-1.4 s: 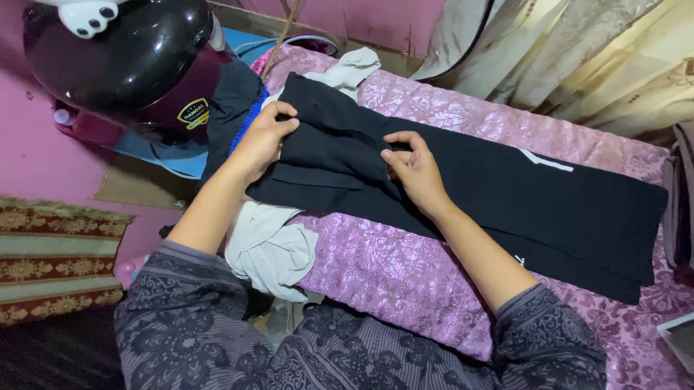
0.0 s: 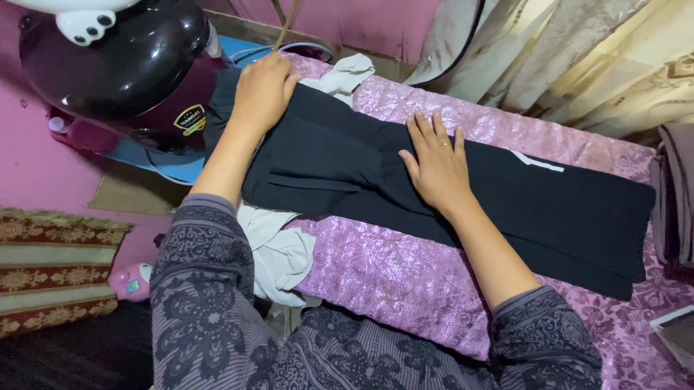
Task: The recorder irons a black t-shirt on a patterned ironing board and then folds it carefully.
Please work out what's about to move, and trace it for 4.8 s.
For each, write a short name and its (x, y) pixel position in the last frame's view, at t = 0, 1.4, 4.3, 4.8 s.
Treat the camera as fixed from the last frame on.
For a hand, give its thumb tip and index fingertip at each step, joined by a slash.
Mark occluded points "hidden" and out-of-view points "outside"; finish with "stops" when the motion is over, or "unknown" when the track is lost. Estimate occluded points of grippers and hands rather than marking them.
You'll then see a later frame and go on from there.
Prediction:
black t-shirt with white print: (445, 193) (453, 196) (460, 196) (458, 199)
silver clothes iron with cord: (678, 337) (678, 337) hidden (426, 184)
left hand: (298, 76)/(290, 71) (285, 177)/(275, 158) (271, 146)/(257, 148) (269, 143)/(260, 148)
right hand: (402, 153)/(410, 119) (377, 203)/(381, 195) unknown

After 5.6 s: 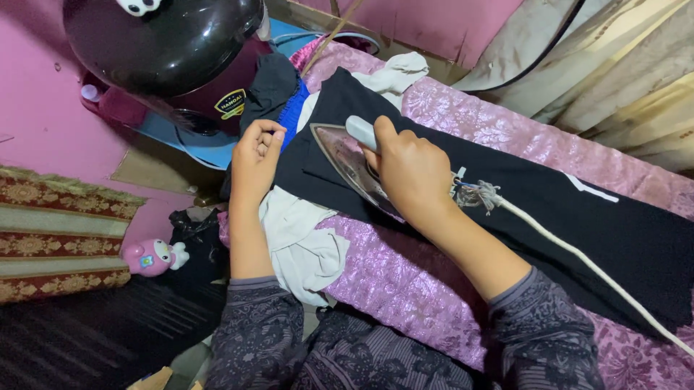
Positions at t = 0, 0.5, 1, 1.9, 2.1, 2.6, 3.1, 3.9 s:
silver clothes iron with cord: (374, 168) (375, 176) (372, 184) (372, 165) (376, 160) (406, 142) (374, 168) (388, 115)
left hand: (283, 134)/(283, 133) (277, 130)/(280, 136) (306, 104)/(303, 104) (295, 92)/(302, 99) stops
right hand: (365, 151)/(388, 141) (367, 165)/(382, 147) (367, 177)/(378, 154) (372, 152)/(389, 139) (379, 145)/(393, 132) (412, 122)/(424, 109) (373, 158)/(387, 141) (393, 97)/(406, 82)

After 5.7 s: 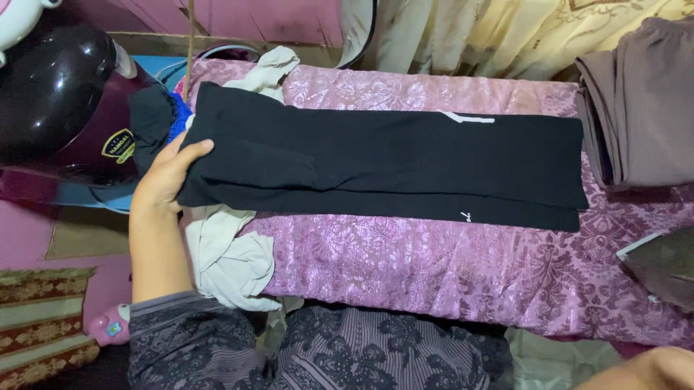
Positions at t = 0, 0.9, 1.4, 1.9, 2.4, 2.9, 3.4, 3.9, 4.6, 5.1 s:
black t-shirt with white print: (385, 165) (474, 165) (491, 164) (513, 149) (445, 161) (451, 163) (441, 186) (439, 191) (438, 184) (436, 186)
left hand: (210, 146)/(214, 127) (424, 103)/(437, 85) (415, 116)/(405, 101) (406, 118)/(393, 106) (363, 228)/(373, 215) (377, 239)/(371, 245) (370, 105)/(367, 118) (394, 98)/(390, 86) (415, 87)/(402, 87) (401, 89)/(399, 87)
right hand: (682, 329)/outside (526, 174)/(535, 144) (571, 184)/(600, 179) (608, 145)/(652, 142) (549, 162)/(568, 163) (505, 267)/(513, 267) (517, 145)/(534, 148) (503, 107)/(510, 101) (501, 95)/(525, 82) (504, 101)/(525, 76)

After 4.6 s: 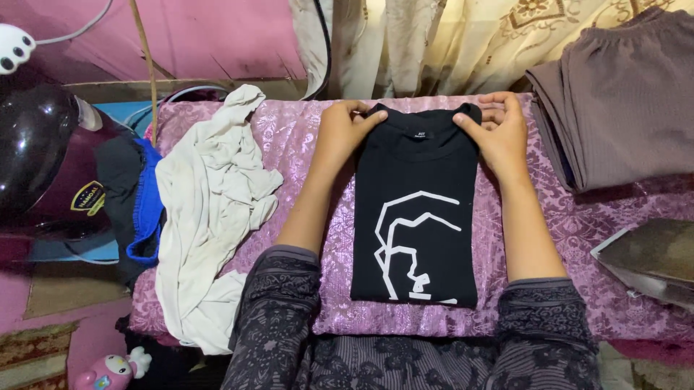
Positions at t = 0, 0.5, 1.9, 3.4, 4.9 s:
black t-shirt with white print: (415, 204) (413, 204) (413, 208) (415, 207) (404, 193)
left hand: (380, 113)/(368, 114) (367, 116)/(365, 113) (368, 107)/(370, 105) (365, 100)/(358, 98) (445, 223)/(457, 192)
right hand: (463, 113)/(483, 99) (467, 117)/(483, 92) (394, 112)/(391, 111) (399, 138)/(408, 125) (466, 116)/(453, 110)

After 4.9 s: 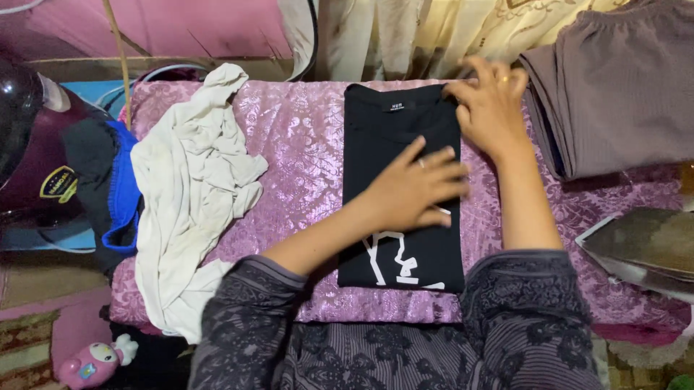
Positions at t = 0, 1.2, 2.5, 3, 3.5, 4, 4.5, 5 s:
black t-shirt with white print: (401, 184) (408, 185) (416, 187) (409, 198) (412, 189) stops
silver clothes iron with cord: (643, 249) (643, 249) (643, 249) (643, 249) (643, 249) (677, 250) (446, 250) (421, 264)
left hand: (444, 215)/(456, 183) (364, 78)/(353, 84) (387, 199)/(398, 178) (459, 193)/(465, 186) (468, 103)/(464, 95) (399, 44)/(384, 39) (360, 128)/(366, 110) (359, 124)/(368, 105)
right hand: (465, 103)/(452, 97) (343, 267)/(322, 240) (691, 276)/outside (679, 275)/outside (686, 279)/outside outside (457, 233)/(467, 225) (430, 255)/(430, 249)

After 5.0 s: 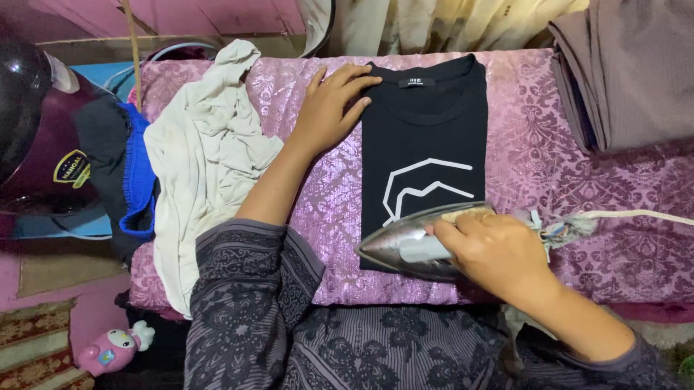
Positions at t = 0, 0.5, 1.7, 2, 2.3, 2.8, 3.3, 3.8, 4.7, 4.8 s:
black t-shirt with white print: (423, 165) (423, 165) (423, 165) (414, 168) (410, 176) (413, 174) (413, 174) (409, 180) (412, 177) (412, 188)
silver clothes iron with cord: (438, 242) (430, 249) (436, 114) (433, 115) (418, 109) (424, 84) (453, 127) (452, 142) (440, 127) (425, 153)
left hand: (366, 101)/(376, 80) (363, 99)/(373, 77) (349, 76)/(344, 83) (368, 53)/(355, 62) (358, 64)/(341, 75) (330, 42)/(335, 49) (341, 47)/(340, 55) (363, 69)/(350, 66) stops
right hand: (442, 235)/(442, 228) (426, 240)/(445, 244) (446, 82)/(463, 84) (436, 78)/(459, 92) (431, 81)/(439, 82) (440, 36)/(445, 44) (472, 102)/(491, 98) (456, 113)/(485, 129) (455, 93)/(470, 96) (429, 122)/(447, 125)

